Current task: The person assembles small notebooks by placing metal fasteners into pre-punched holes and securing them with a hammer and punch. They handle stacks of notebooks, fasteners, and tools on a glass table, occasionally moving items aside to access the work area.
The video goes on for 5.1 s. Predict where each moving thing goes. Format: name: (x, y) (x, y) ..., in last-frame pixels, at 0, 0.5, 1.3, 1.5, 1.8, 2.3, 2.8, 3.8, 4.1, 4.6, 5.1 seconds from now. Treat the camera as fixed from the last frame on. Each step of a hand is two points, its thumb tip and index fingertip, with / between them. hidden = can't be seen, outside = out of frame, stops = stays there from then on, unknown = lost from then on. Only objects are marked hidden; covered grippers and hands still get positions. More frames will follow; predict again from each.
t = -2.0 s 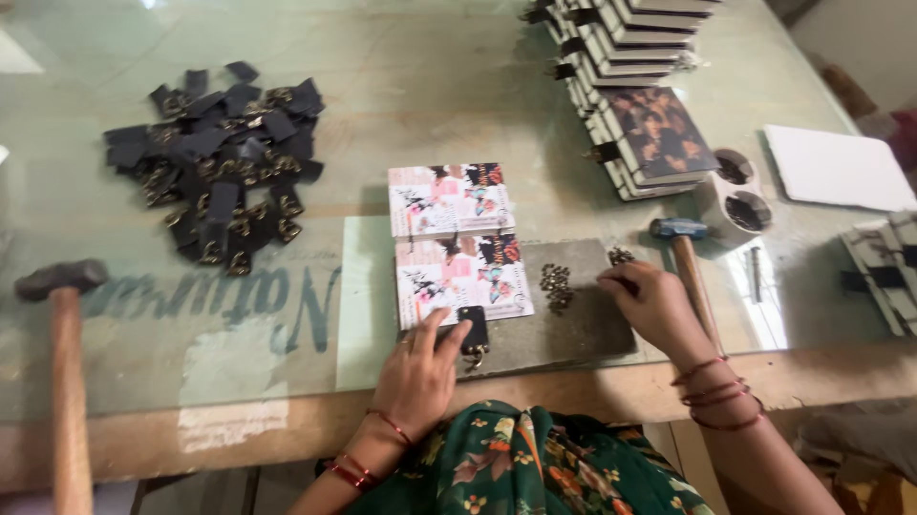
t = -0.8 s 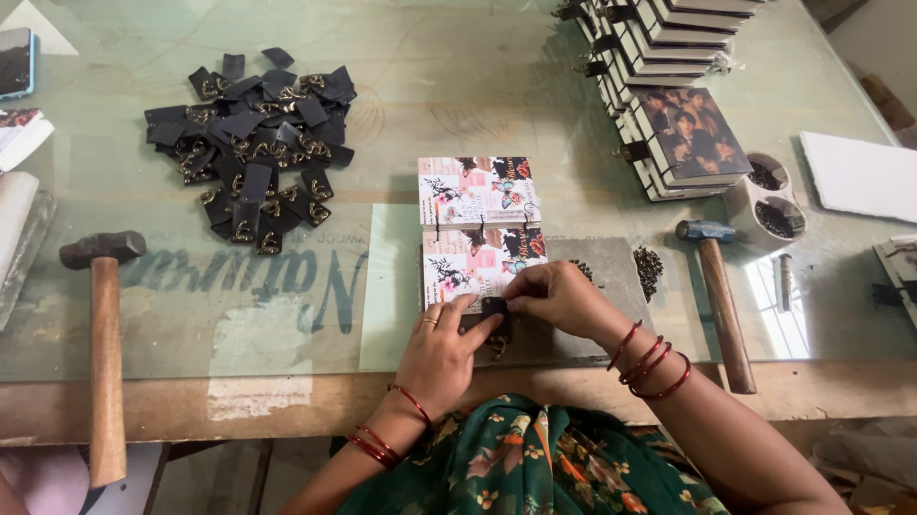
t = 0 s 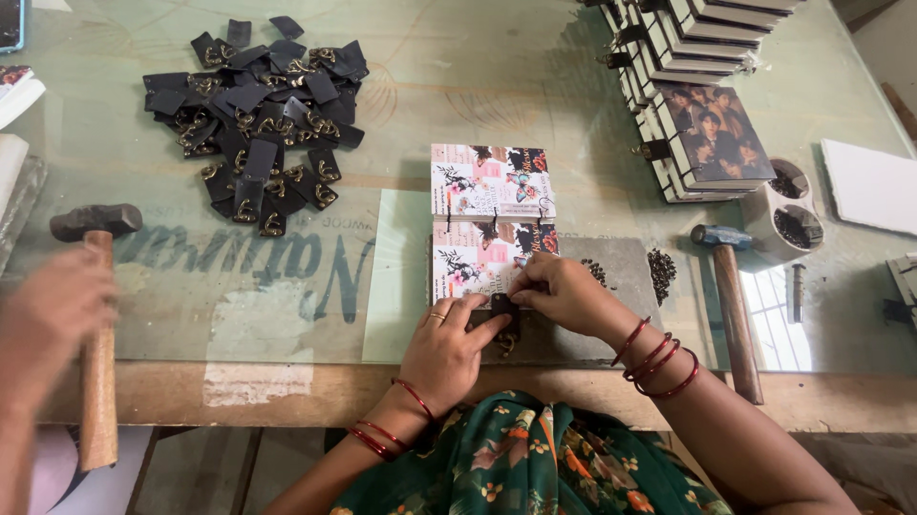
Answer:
blue-headed hammer: (731, 298) (731, 298) (731, 298) (731, 298) (731, 298) (731, 298) (731, 298) (731, 298) (731, 298) (746, 290) (594, 324)
left hand: (477, 343)/(504, 316) (478, 341)/(505, 315) (481, 349)/(511, 325) (477, 348)/(507, 325) (474, 346)/(508, 324) (470, 356)/(507, 333) (473, 356)/(508, 333) (470, 357)/(507, 334) (471, 359)/(507, 337) (498, 361)/(512, 339) (502, 353)/(504, 341)
right hand: (520, 301)/(516, 294) (518, 297)/(515, 293) (550, 277)/(551, 278) (642, 283)/(643, 276) (628, 299)/(624, 289) (702, 329)/(706, 324) (844, 385)/(842, 376) (832, 359)/(840, 359) (842, 391)/(837, 377) (732, 327)/(741, 280) (616, 369)/(607, 311)

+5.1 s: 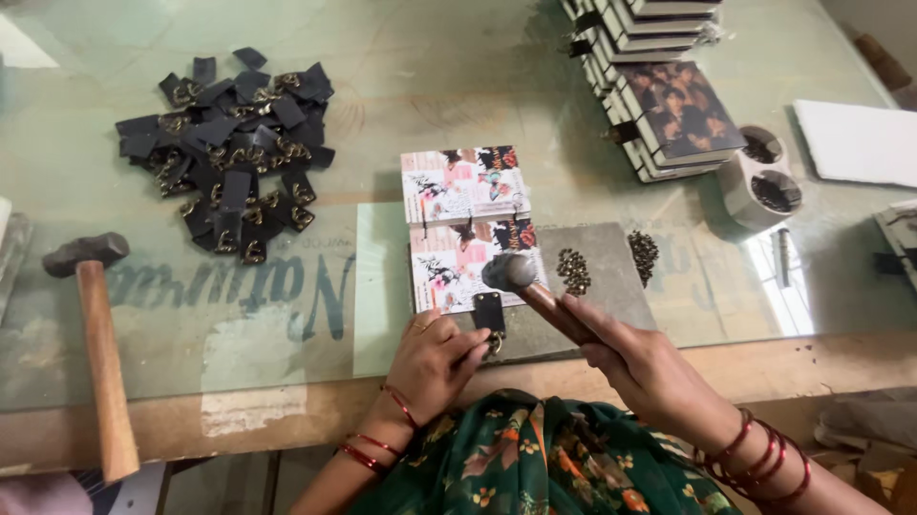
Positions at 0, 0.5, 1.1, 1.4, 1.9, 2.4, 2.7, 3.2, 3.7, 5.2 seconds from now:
pink butterfly collage notebook: (468, 226) (468, 226) (468, 226) (468, 226) (468, 226) (468, 226) (468, 221) (437, 278) (480, 227) (685, 101)
blue-headed hammer: (557, 312) (558, 312) (571, 307) (561, 309) (700, 265) (711, 273) stops
black leather tab with brass clasp: (489, 316) (489, 317) (490, 317) (489, 312) (488, 318) (484, 315) (476, 312) (497, 233) (528, 179) (652, 97)
left hand: (482, 348)/(483, 336) (482, 349)/(484, 338) (483, 345)/(483, 336) (479, 348)/(482, 334) (491, 348)/(484, 310) (488, 332)/(482, 301) (461, 309)/(460, 294) (399, 281)/(425, 261) (386, 276)/(379, 243) (408, 76)/(384, 54)
right hand: (595, 354)/(581, 296) (579, 351)/(553, 300) (591, 351)/(573, 315) (574, 343)/(554, 293) (701, 305)/(718, 272) (573, 242)/(580, 218) (508, 241)/(523, 227) (494, 378)/(491, 365) (529, 271)/(516, 217) (687, 124)/(689, 115)

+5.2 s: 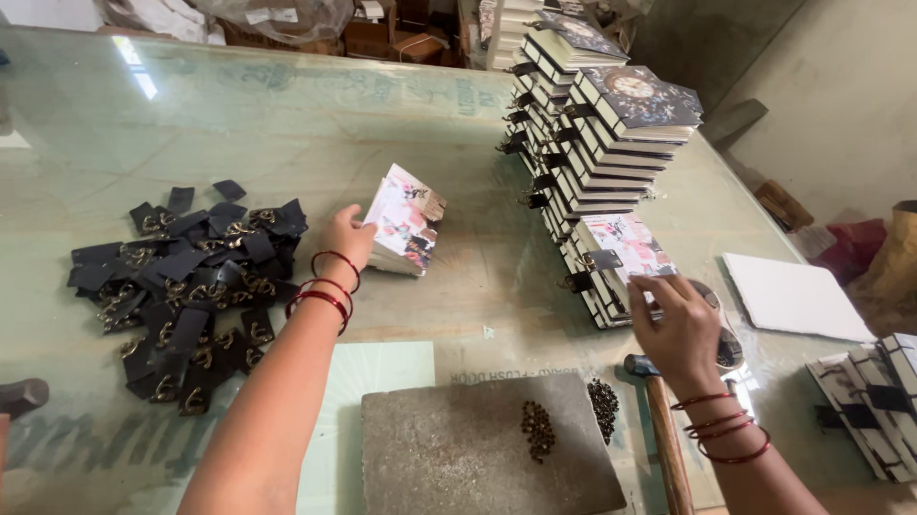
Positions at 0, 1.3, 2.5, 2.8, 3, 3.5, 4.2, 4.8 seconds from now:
pink butterfly collage notebook: (405, 219) (418, 387) (446, 358) (449, 346) (441, 336) (434, 332) (437, 337) (453, 345)
black leather tab with brass clasp: hidden (338, 451) (345, 478) (347, 487) stops
left hand: (381, 219)/(360, 198) (342, 458)/(333, 411) (437, 409)/(456, 392) (439, 363)/(444, 346) (442, 349)/(446, 333) (442, 344)/(446, 330) (448, 363)/(455, 343) (452, 358)/(453, 346)
right hand: (632, 290)/(633, 281) (462, 447)/(425, 420) (624, 415)/(625, 410) (562, 395)/(566, 388) (473, 369)/(477, 361) (465, 354)/(467, 347) (459, 361)/(470, 347) (615, 394)/(612, 382)

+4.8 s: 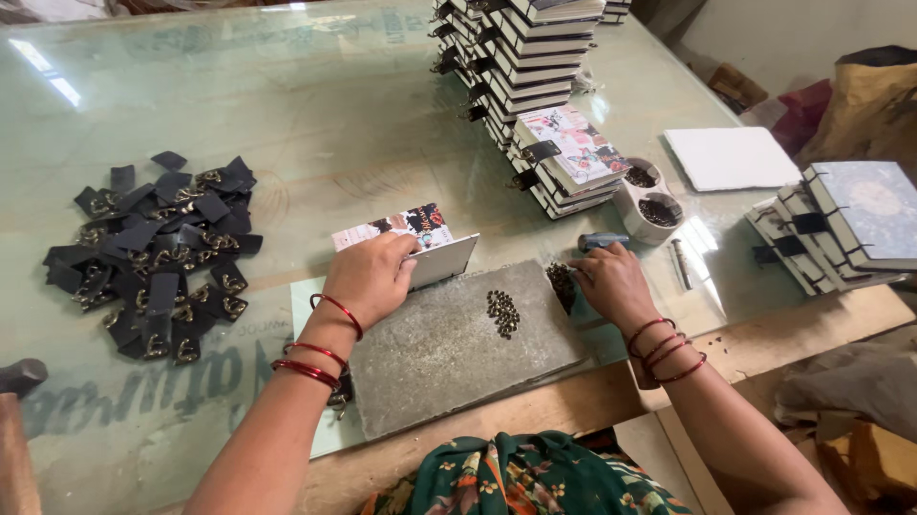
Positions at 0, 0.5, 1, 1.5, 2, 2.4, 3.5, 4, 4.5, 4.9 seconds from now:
pink butterfly collage notebook: (408, 248) (408, 248) (407, 247) (397, 244) (395, 244) (394, 251) (401, 282) stops
black leather tab with brass clasp: (341, 391) (341, 391) (341, 391) (341, 391) (341, 391) (340, 391) (336, 392) (348, 353) (437, 362) (438, 368)
left hand: (412, 263)/(412, 252) (413, 260)/(412, 249) (413, 255)/(411, 243) (413, 250)/(419, 237) (413, 250)/(421, 240) (415, 272)/(417, 262) (453, 390)/(438, 357) (453, 391)/(430, 355) (424, 389)/(416, 356) (426, 388)/(418, 351)
right hand: (577, 275)/(574, 265) (578, 272)/(572, 264) (555, 265)/(560, 259) (432, 253)/(436, 241) (429, 251)/(440, 229) (434, 267)/(430, 257) (356, 374)/(327, 380) (373, 344)/(364, 335) (447, 346)/(438, 331) (444, 351)/(436, 342)

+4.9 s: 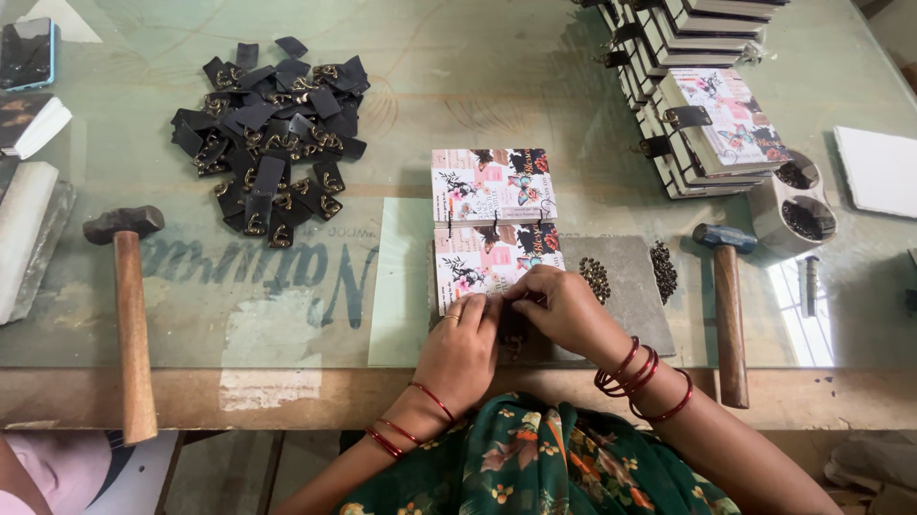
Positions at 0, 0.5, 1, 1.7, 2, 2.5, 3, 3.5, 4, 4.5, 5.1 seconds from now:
left hand: (491, 338)/(493, 299) (497, 341)/(495, 296) (501, 343)/(507, 295) (496, 344)/(508, 298) (486, 350)/(506, 315) (490, 350)/(507, 319) (488, 357)/(507, 328) (490, 345)/(509, 318) (488, 346)/(506, 321) (489, 347)/(507, 323) (493, 351)/(508, 327)
right hand: (518, 306)/(512, 295) (542, 297)/(537, 276) (620, 304)/(619, 293) (598, 305)/(604, 299) (528, 299)/(522, 295) (512, 300)/(507, 292) (507, 300)/(510, 294) (626, 277)/(630, 273) (609, 304)/(612, 298) (558, 300)/(553, 289) (535, 301)/(531, 291)

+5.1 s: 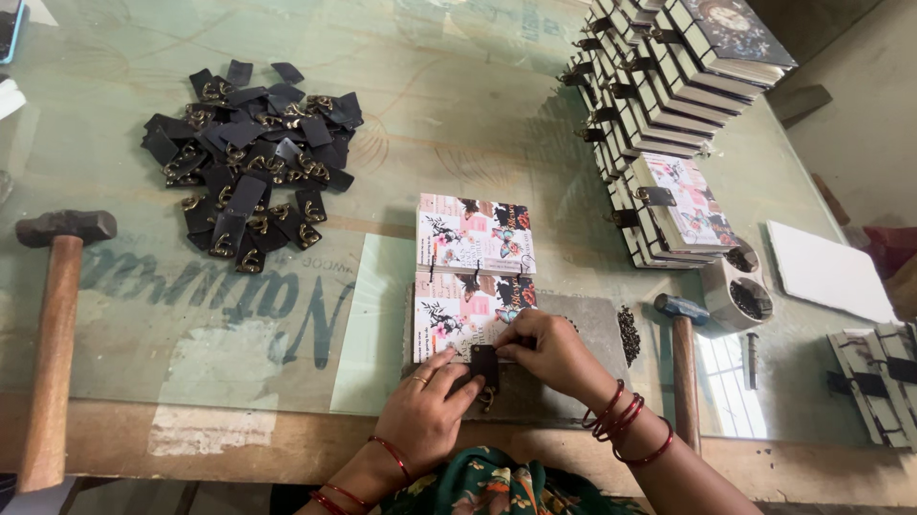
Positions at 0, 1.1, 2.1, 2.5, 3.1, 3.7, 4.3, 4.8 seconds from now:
blue-headed hammer: (683, 369) (683, 369) (683, 369) (683, 369) (679, 373) (602, 377) (567, 387) (531, 388)
left hand: (460, 404)/(477, 380) (457, 406)/(476, 380) (448, 406)/(473, 381) (456, 396)/(478, 361) (459, 385)/(478, 351) (456, 394)/(482, 368) (453, 410)/(474, 390) (453, 406)/(474, 387)
right hand: (504, 355)/(501, 344) (492, 357)/(495, 347) (485, 353)/(493, 348) (578, 367)/(572, 370) (659, 413)/(693, 377) (606, 430)/(612, 399) (565, 435)/(578, 375) (541, 435)/(533, 379)

